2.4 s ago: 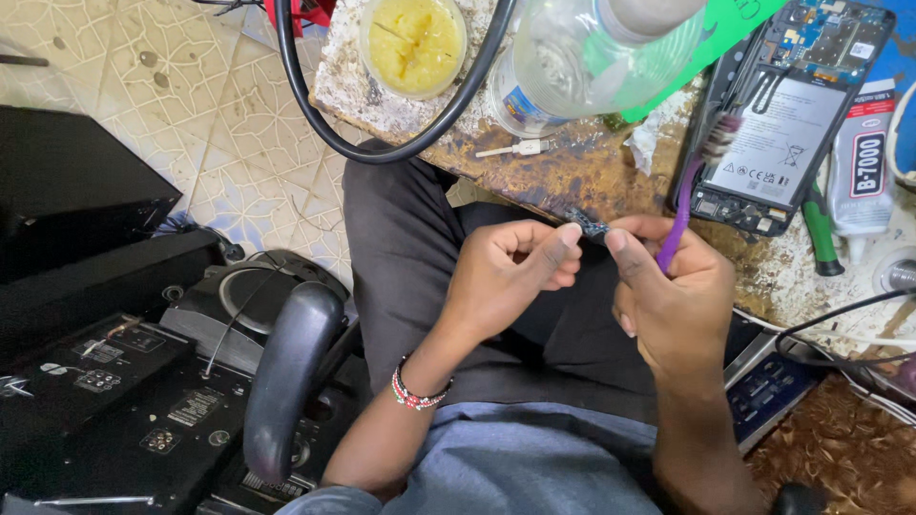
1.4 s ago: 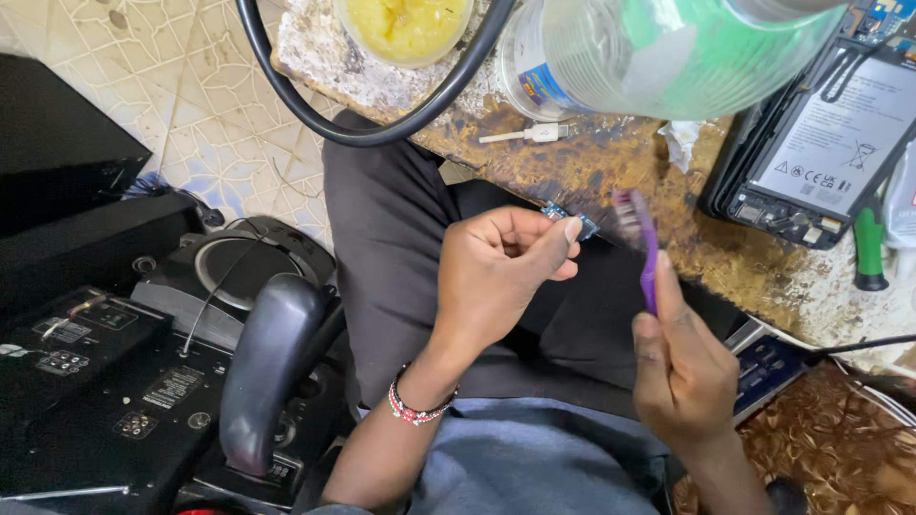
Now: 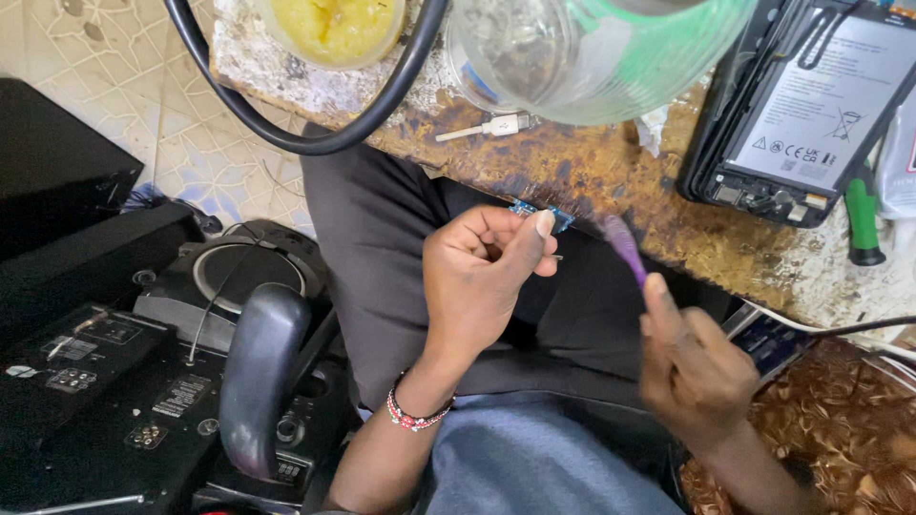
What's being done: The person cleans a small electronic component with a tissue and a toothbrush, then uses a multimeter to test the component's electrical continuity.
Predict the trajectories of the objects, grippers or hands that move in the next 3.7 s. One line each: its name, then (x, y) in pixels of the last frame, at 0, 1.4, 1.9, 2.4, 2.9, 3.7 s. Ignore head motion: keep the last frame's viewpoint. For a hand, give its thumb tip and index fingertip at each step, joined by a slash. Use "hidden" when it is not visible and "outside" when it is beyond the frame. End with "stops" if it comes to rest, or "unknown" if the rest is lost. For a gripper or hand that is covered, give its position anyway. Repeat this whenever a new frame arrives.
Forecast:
small blue circuit board: (542, 215) (613, 353) (637, 342) (621, 341) (570, 269) (564, 219)
purple toothbrush: (640, 275) (745, 339) (732, 325) (772, 324) (637, 303) (608, 247)
left hand: (547, 225)/(534, 245) (621, 384)/(598, 381) (617, 379)/(616, 354) (610, 360)/(604, 339) (560, 286)/(551, 287) (557, 225)/(560, 226)
right hand: (655, 323)/(656, 288) (647, 392)/(648, 374) (644, 381)/(644, 374) (652, 358)/(649, 344) (634, 353)/(632, 294) (612, 302)/(621, 246)

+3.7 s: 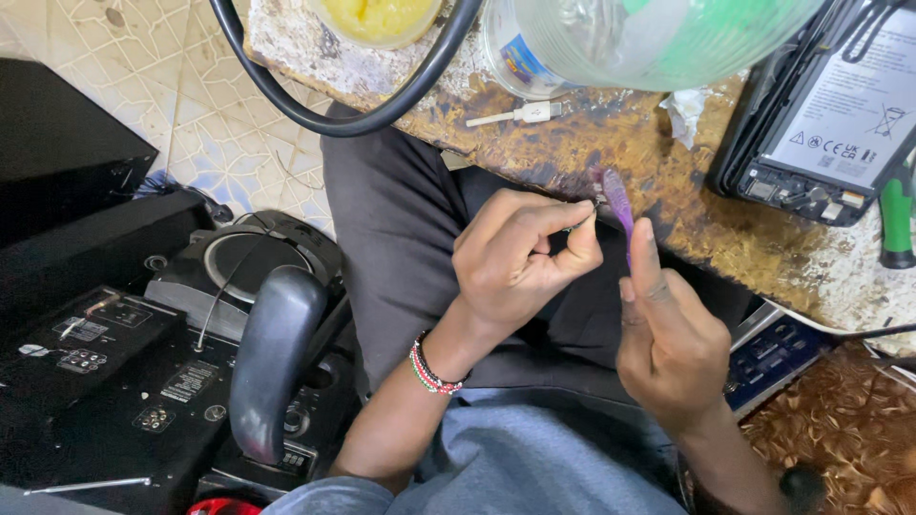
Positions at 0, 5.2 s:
small blue circuit board: (590, 209) (554, 215)
purple toothbrush: (630, 240) (650, 207)
left hand: (581, 215)/(585, 215) (561, 206)/(549, 217)

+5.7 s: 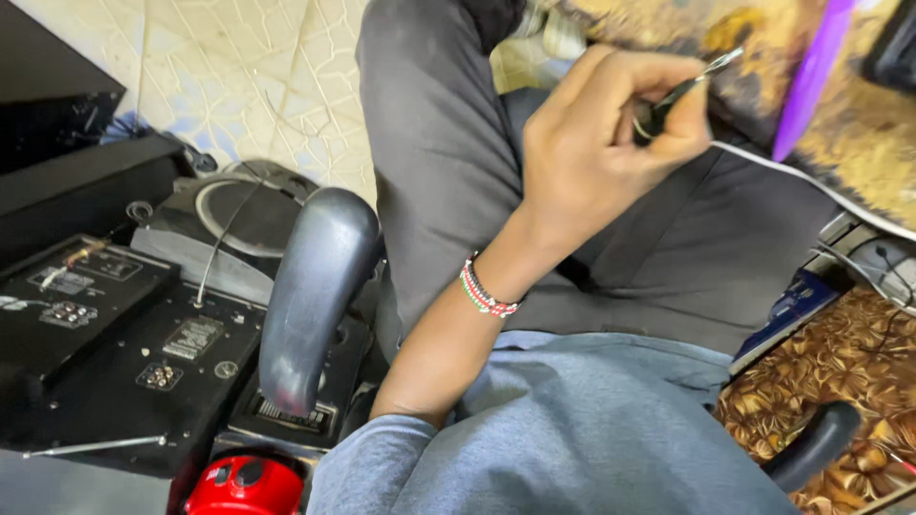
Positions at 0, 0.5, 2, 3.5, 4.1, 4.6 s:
small blue circuit board: (690, 89) (688, 73) (711, 81) (680, 71) (706, 75) (703, 85)
purple toothbrush: (813, 74) (813, 74) (778, 133) (732, 135) (782, 152) (758, 144)
left hand: (681, 90)/(693, 80) (670, 95)/(669, 84) (693, 87)/(705, 89) (664, 88)/(666, 81) (684, 88)/(690, 90) (700, 85)/(700, 90)

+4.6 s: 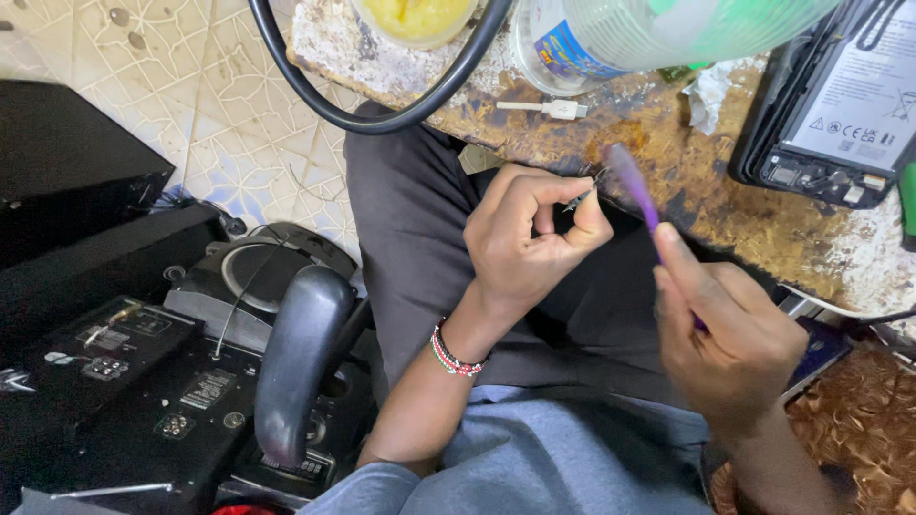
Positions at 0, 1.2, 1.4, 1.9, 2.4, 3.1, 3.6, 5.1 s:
small blue circuit board: (584, 192) (581, 194) (579, 192) (582, 192) (569, 193) (588, 189) (593, 204) (604, 322)
purple toothbrush: (655, 229) (635, 214) (639, 212) (655, 230) (626, 232) (643, 231) (660, 232) (661, 228)
left hand: (583, 191)/(580, 197) (587, 191)/(583, 194) (586, 190)/(580, 196) (585, 204)/(575, 200) (583, 203)/(575, 199) (587, 200)/(579, 195) (591, 200)/(589, 205) (585, 323)/(583, 326)
right hand: (665, 273)/(662, 241) (656, 259)/(656, 225) (657, 262)/(655, 229) (650, 271)/(656, 240) (646, 271)/(646, 244) (655, 272)/(657, 239) (666, 271)/(664, 240) (667, 278)/(678, 234)

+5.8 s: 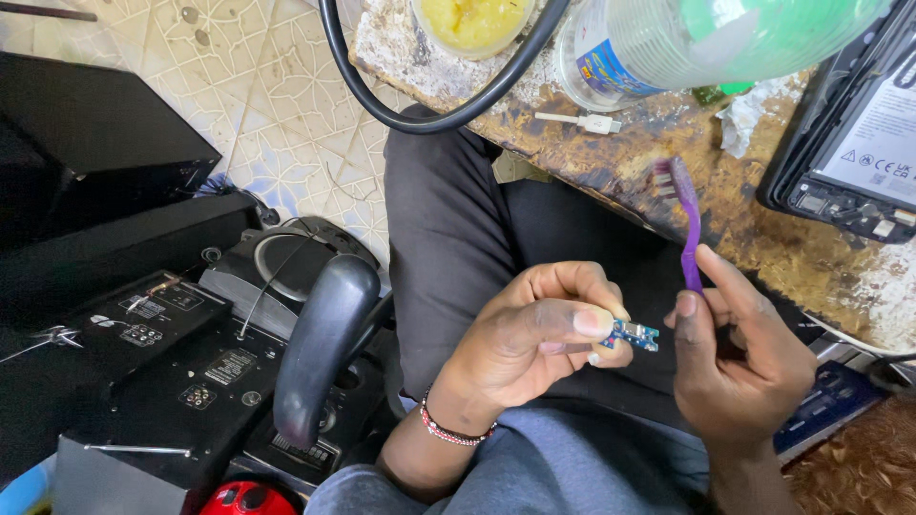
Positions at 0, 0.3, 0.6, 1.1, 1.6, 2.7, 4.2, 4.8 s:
small blue circuit board: (630, 335) (634, 335) (649, 338) (628, 298) (604, 197) (661, 290) (716, 441) (668, 378)
purple toothbrush: (691, 248) (692, 246) (694, 245) (702, 245) (681, 269) (782, 185) (745, 173) (745, 173)
left hand: (607, 329)/(612, 335) (605, 332)/(615, 329) (608, 338)/(630, 324) (611, 314)/(620, 296) (600, 206)/(596, 200) (640, 306)/(630, 304) (696, 449)/(696, 434) (665, 396)/(669, 377)
right hand: (694, 298)/(708, 257) (694, 299)/(709, 257) (695, 298)/(710, 258) (704, 302)/(723, 260) (680, 314)/(698, 274) (784, 247)/(805, 186) (740, 464)/(753, 439) (695, 391)/(699, 380)

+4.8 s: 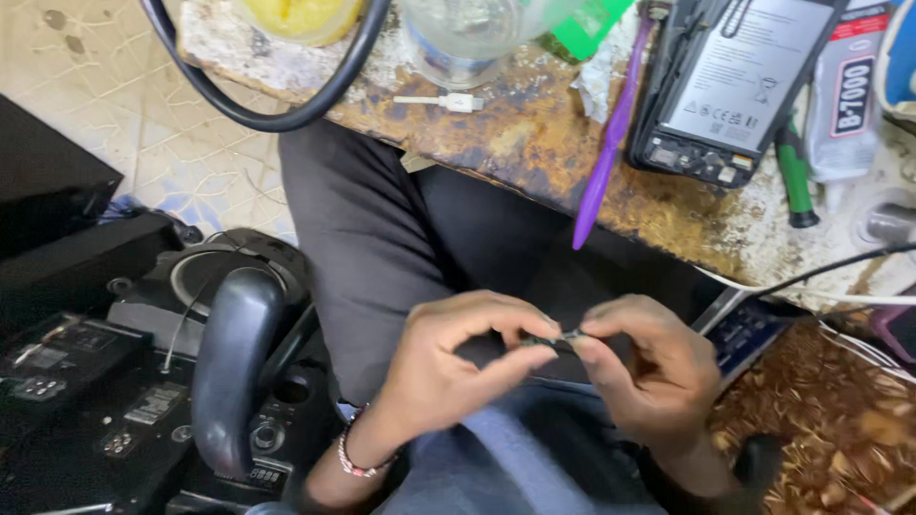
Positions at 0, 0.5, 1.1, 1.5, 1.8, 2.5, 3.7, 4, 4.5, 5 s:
small blue circuit board: (558, 339) (467, 248) (445, 252) (444, 267) (459, 265) (477, 271) (487, 289) (493, 292) (515, 287) (546, 309)
white charging cable: (766, 290) (766, 290) (588, 335) (573, 336) (594, 346) (568, 335) (609, 329) (614, 329) (627, 326) (647, 290)
left hand: (552, 358)/(554, 339) (467, 250)/(468, 236) (444, 274)/(445, 235) (447, 302)/(440, 245) (460, 299)/(456, 243) (471, 308)/(477, 252) (480, 321)/(484, 270) (488, 324)/(492, 281) (499, 320)/(501, 275) (541, 342)/(559, 311)
right hand: (586, 347)/(591, 335) (539, 243)/(532, 234) (520, 310)/(494, 276) (574, 364)/(555, 291) (581, 367)/(535, 324) (593, 365)/(578, 347) (527, 329)/(532, 317) (528, 331)/(529, 322) (530, 326)/(533, 307) (543, 344)/(552, 322)

